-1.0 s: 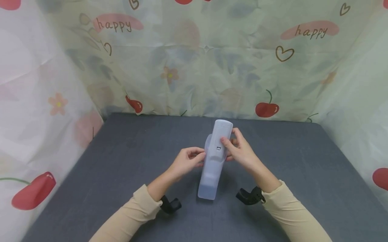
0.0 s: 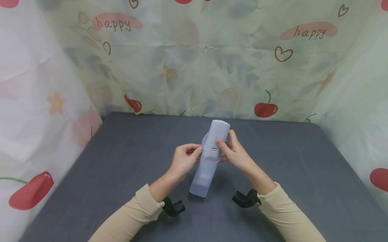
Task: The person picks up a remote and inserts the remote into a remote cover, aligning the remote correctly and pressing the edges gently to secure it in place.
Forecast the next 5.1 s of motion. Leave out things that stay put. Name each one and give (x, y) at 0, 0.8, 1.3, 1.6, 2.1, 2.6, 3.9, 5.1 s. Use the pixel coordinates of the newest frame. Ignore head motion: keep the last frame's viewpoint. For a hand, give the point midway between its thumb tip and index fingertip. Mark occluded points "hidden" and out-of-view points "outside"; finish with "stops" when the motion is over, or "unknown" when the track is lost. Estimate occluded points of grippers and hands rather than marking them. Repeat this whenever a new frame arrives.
white remote control: (212, 153) (209, 151) (209, 153) (210, 154) (211, 156) (209, 155) (215, 153) (220, 138)
translucent silicone remote cover: (206, 168) (209, 165) (211, 168) (213, 169) (214, 171) (211, 169) (211, 166) (212, 145)
right hand: (217, 136) (218, 140) (218, 151) (219, 148) (220, 147) (218, 147) (221, 133) (224, 140)

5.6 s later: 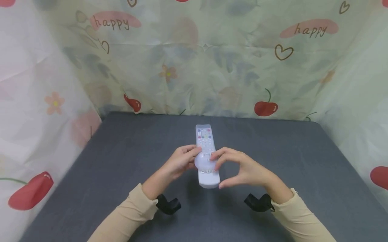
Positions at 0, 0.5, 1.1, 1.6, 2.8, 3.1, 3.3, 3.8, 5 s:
translucent silicone remote cover: (206, 149) (211, 148) (209, 152) (209, 156) (209, 154) (209, 154) (211, 152) (210, 154) (210, 158)
right hand: (217, 174) (215, 147) (214, 148) (218, 146) (216, 146) (211, 149) stops

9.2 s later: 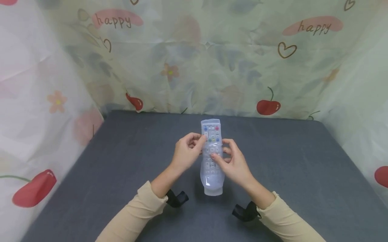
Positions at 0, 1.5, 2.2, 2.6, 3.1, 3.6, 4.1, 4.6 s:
white remote control: (212, 159) (209, 162) (206, 165) (207, 163) (209, 155) (213, 157) stops
translucent silicone remote cover: (212, 155) (209, 158) (206, 162) (207, 160) (209, 153) (213, 154) stops
right hand: (214, 148) (220, 147) (219, 155) (220, 153) (211, 149) (216, 149) stops

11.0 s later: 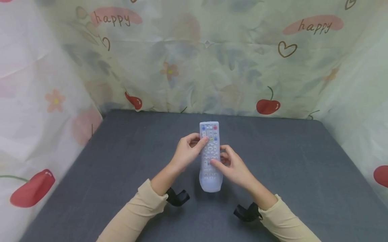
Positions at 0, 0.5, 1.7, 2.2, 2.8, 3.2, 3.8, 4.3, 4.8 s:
white remote control: (210, 157) (210, 154) (214, 160) (213, 163) (210, 166) (209, 170) stops
translucent silicone remote cover: (210, 157) (210, 154) (214, 167) (213, 169) (211, 173) (209, 175) (209, 176) stops
left hand: (207, 139) (207, 137) (209, 148) (206, 139) (205, 139) (206, 143) stops
right hand: (212, 154) (212, 159) (223, 141) (216, 148) (216, 149) (217, 155) (219, 151) (219, 150) (217, 154)

